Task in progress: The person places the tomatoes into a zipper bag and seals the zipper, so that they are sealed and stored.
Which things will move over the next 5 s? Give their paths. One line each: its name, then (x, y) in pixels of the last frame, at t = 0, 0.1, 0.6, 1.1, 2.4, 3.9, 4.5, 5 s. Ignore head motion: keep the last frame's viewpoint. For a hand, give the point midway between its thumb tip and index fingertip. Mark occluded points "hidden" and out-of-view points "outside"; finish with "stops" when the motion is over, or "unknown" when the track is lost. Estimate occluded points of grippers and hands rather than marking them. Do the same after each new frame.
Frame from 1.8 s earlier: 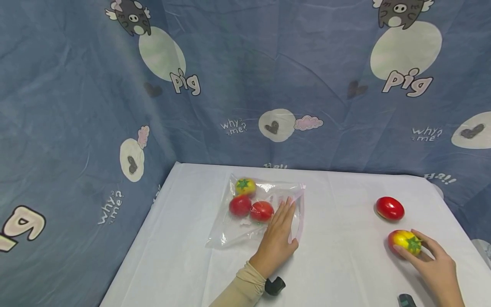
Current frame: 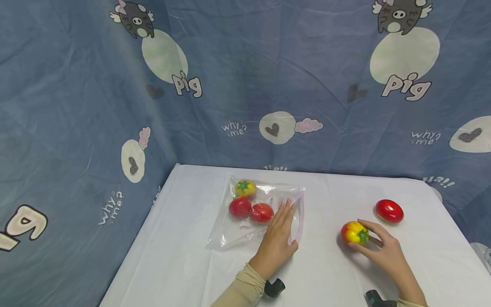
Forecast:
red-yellow tomato with green stem: (354, 234) (351, 234) (336, 231) (325, 227) (298, 220) (282, 214) (280, 213) (279, 210)
right hand: (344, 230) (341, 229) (327, 228) (316, 225) (291, 219) (276, 218) (279, 218) (278, 212)

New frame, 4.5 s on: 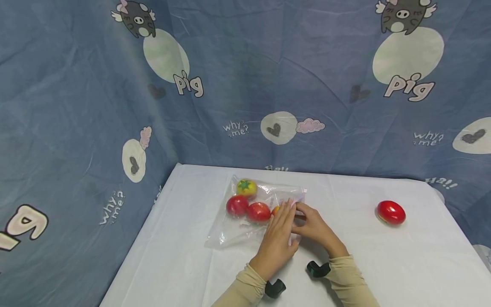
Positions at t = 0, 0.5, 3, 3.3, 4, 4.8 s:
red-yellow tomato with green stem: (282, 213) (280, 211) hidden (270, 203) stops

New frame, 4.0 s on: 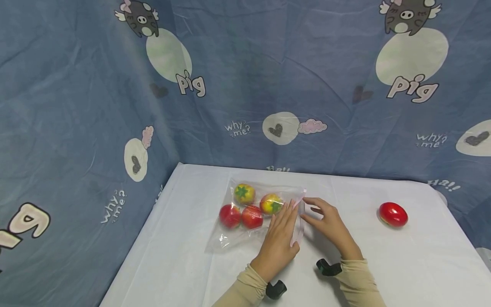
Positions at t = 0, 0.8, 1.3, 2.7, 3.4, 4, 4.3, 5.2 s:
red-yellow tomato with green stem: (394, 214) (394, 214) (394, 214) (395, 213) (408, 213) (413, 213) (414, 214) (393, 215)
right hand: (295, 207) (325, 207) (344, 206) (379, 208) (397, 209) (404, 209) (406, 210) (389, 211)

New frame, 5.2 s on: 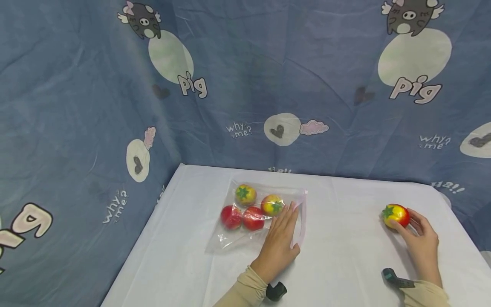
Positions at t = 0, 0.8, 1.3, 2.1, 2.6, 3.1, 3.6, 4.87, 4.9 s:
red-yellow tomato with green stem: (396, 217) (369, 210) (350, 210) (326, 215) (311, 221) (302, 227) (296, 228) (283, 223) (283, 222)
right hand: (392, 213) (365, 208) (346, 210) (321, 213) (306, 219) (296, 225) (288, 226) (282, 221) (281, 221)

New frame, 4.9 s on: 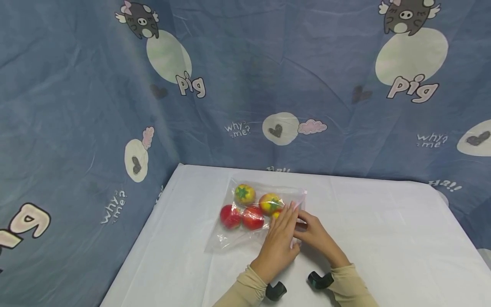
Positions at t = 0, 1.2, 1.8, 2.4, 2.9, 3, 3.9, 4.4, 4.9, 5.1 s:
red-yellow tomato with green stem: (282, 222) hidden hidden (276, 213) (284, 215) stops
left hand: (289, 224) (290, 224) (289, 224) (294, 229) (298, 230) (299, 229) (290, 201) (297, 192) stops

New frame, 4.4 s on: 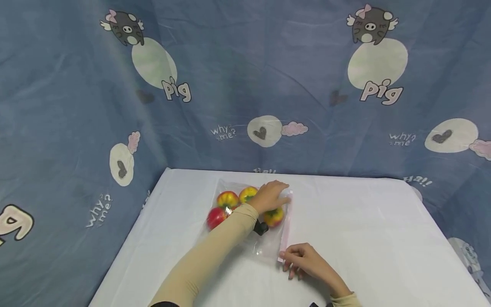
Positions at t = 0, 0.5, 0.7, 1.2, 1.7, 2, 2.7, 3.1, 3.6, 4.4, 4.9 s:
clear zipper bag: (245, 222) (246, 222) (246, 222) (251, 222) (256, 230) (264, 233) (269, 239) stops
red-yellow tomato with green stem: (249, 196) (249, 196) (249, 196) (247, 203) (246, 209) (251, 219) (252, 230) (248, 233) (247, 234) stops
red-yellow tomato with green stem: (273, 216) (273, 216) (273, 216) (269, 213) (266, 208) (272, 206) (268, 210) (270, 218) stops
yellow-topped tomato with green stem: (228, 201) (228, 201) (228, 201) (224, 204) (224, 222) (236, 243) (251, 261) (246, 263) (242, 263) stops
red tomato: (217, 219) (217, 219) (217, 219) (213, 221) (225, 246) (250, 266) (276, 273) stops
red tomato: hidden hidden hidden (243, 225) (246, 232) (261, 241) (273, 244) (271, 242) stops
left hand: (282, 191) (282, 187) (282, 189) (275, 182) (252, 173) (241, 176) (223, 190) (221, 188) (223, 189) stops
right hand: (273, 257) (275, 261) (276, 262) (282, 258) (298, 237) (311, 215) (306, 190) (304, 189) (305, 190) (309, 181) (268, 176)

